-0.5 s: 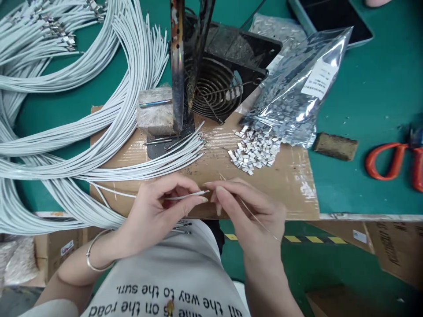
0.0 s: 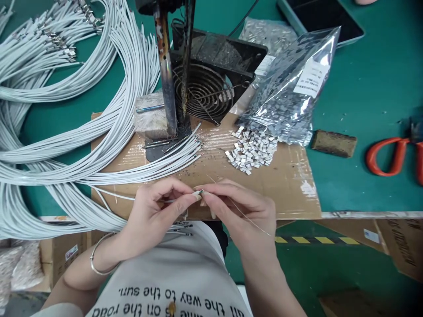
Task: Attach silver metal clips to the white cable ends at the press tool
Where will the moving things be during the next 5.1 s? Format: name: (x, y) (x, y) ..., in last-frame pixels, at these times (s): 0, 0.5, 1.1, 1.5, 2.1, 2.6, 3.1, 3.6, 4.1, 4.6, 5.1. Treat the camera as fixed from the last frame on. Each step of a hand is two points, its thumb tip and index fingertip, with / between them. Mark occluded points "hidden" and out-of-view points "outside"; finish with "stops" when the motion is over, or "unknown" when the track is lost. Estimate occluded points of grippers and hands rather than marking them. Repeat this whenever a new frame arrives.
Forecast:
white cable: (171, 201) (170, 201) (171, 202) (173, 202) (163, 190) (164, 193) (155, 176) (154, 182) stops
thin solder wire: (245, 215) (243, 214) (249, 211) (246, 212) (227, 212) (215, 202) (294, 211) (295, 223) (291, 221) (249, 210) (227, 201)
small silver metal clip: hidden hidden hidden hidden hidden hidden (245, 168) (230, 176) (232, 175) (207, 169) (182, 182)
left hand: (199, 194)/(197, 203) (200, 198)/(190, 208) (203, 198)/(191, 211) (196, 193)/(191, 208) (190, 180)/(184, 186) (189, 187)/(183, 193) (173, 173)/(171, 177) (177, 175)/(172, 178) (175, 179)/(172, 182) (176, 177)/(172, 182) (176, 176)/(172, 181)
right hand: (203, 193)/(199, 190) (200, 197)/(197, 195) (202, 199)/(199, 203) (199, 193)/(200, 200) (195, 189)/(185, 183) (188, 181)/(192, 197) (249, 169)/(249, 167) (236, 177)/(235, 178) (235, 178)/(235, 176) (213, 171)/(209, 171) (187, 181)/(183, 179)

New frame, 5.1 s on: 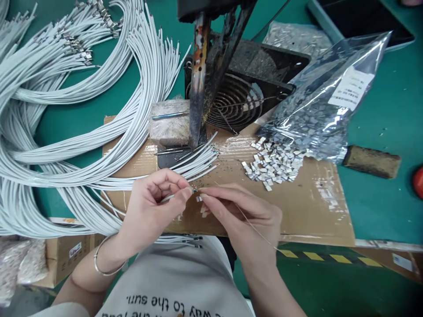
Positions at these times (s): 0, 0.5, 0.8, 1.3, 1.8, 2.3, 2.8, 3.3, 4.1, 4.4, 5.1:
white cable: (168, 197) (168, 200) (168, 201) (168, 202) (171, 202) (172, 201) (173, 197) (164, 182) (164, 173) (164, 172) (164, 169)
thin solder wire: (252, 225) (246, 228) (235, 235) (263, 225) (259, 223) (260, 220) (256, 223) (254, 224) (246, 209) (245, 205) (246, 201)
small silver metal clip: (199, 197) (196, 199) (198, 197) (218, 191) (206, 192) (204, 195) (209, 192) (195, 172) (193, 159) (193, 158) (193, 155)
left hand: (192, 188)/(187, 195) (192, 187)/(187, 197) (195, 189)/(190, 198) (193, 189)/(189, 198) (195, 191)/(189, 199) (197, 194)/(192, 201) (197, 190)/(193, 197) (189, 173)/(184, 180) (189, 163)/(183, 169) (190, 161)/(184, 167) (190, 161)/(184, 164)
right hand: (203, 195)/(201, 194) (202, 196)/(199, 199) (204, 201)/(196, 195) (222, 192)/(222, 192) (210, 190)/(209, 193) (207, 191)/(207, 195) (219, 186)/(208, 179) (225, 183)/(224, 189) (208, 173)/(216, 183) (208, 169)/(214, 179) (209, 166)/(216, 178)

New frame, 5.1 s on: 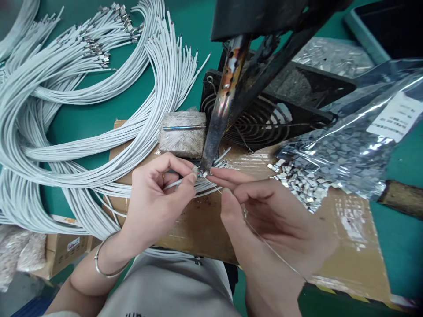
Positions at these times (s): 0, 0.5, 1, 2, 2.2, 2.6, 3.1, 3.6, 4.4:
thin solder wire: (263, 240) (265, 237) (267, 240) (270, 244) (270, 246) (269, 241) stops

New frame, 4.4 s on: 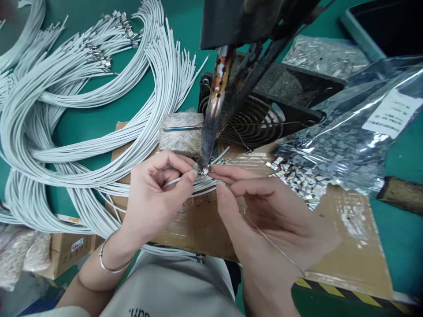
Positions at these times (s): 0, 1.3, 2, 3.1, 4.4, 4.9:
thin solder wire: (263, 233) (262, 232) (258, 229) stops
right hand: (218, 184)/(223, 196) (219, 183)/(224, 194) (213, 187)/(220, 191) stops

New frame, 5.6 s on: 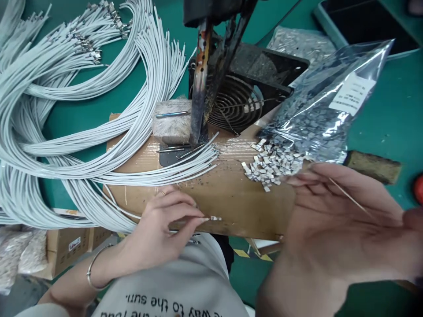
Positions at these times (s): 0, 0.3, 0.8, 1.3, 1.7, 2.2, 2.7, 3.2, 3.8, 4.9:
white cable: (178, 222) (192, 209) stops
white cable: hidden hidden (171, 184) (185, 206) (182, 198) (185, 200) (181, 203) (185, 205) (179, 195) (177, 192)
thin solder wire: (352, 199) (395, 269) (336, 253) (304, 238) (274, 224) (262, 226) (264, 230) (253, 224) (254, 216) (255, 236)
small silver metal clip: (215, 218) (214, 201) stops
small silver metal clip: hidden hidden (268, 184) (243, 193) (216, 202) (211, 205) (209, 206) (211, 204) (207, 200) hidden
left hand: (197, 215)/(204, 215) (160, 191)/(168, 183) (151, 189)/(157, 190) (219, 207)/(208, 211) (209, 194)/(200, 204) (214, 205)/(197, 207) (212, 212)/(196, 213) (208, 193)/(201, 209) (207, 196)/(200, 195) (203, 194)/(198, 194)
right hand: (416, 180)/(309, 172) (380, 188)/(301, 189) (270, 188)/(269, 189) unknown

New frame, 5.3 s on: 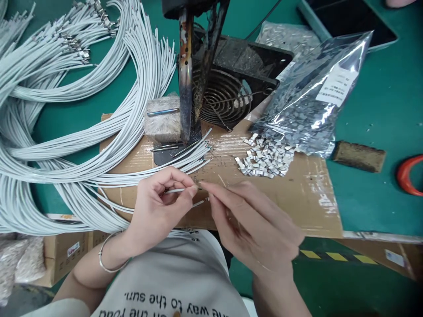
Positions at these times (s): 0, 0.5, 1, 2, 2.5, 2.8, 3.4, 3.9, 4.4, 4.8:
white cable: (173, 191) (170, 187) (172, 186) (165, 173) (165, 172) (165, 174) (168, 177) (165, 176) (168, 179) (169, 180)
thin solder wire: (243, 229) (257, 206) (253, 205) (251, 212) (247, 200) (240, 192) (234, 199) (235, 196) (241, 197) (238, 200)
small silver metal clip: hidden (208, 183) (200, 184) (197, 168) (196, 166) (197, 172) (192, 179) (194, 179) (196, 172) (195, 174)
left hand: (197, 189)/(193, 191) (194, 180)/(189, 188) (193, 182)/(190, 191) (188, 169)/(186, 175) (187, 169)/(185, 173) (185, 163)/(181, 172) (192, 162)/(182, 176) (186, 163)/(180, 176) (189, 171)/(185, 179) (190, 172)/(186, 179)
right hand: (213, 197)/(198, 182) (212, 180)/(211, 180) (204, 181)/(200, 181) (221, 178)/(225, 193) (214, 163)/(207, 154) (197, 167)/(195, 167) (191, 172)/(188, 172) (195, 172)/(192, 172) (201, 166)/(200, 170) (199, 169)/(197, 173)

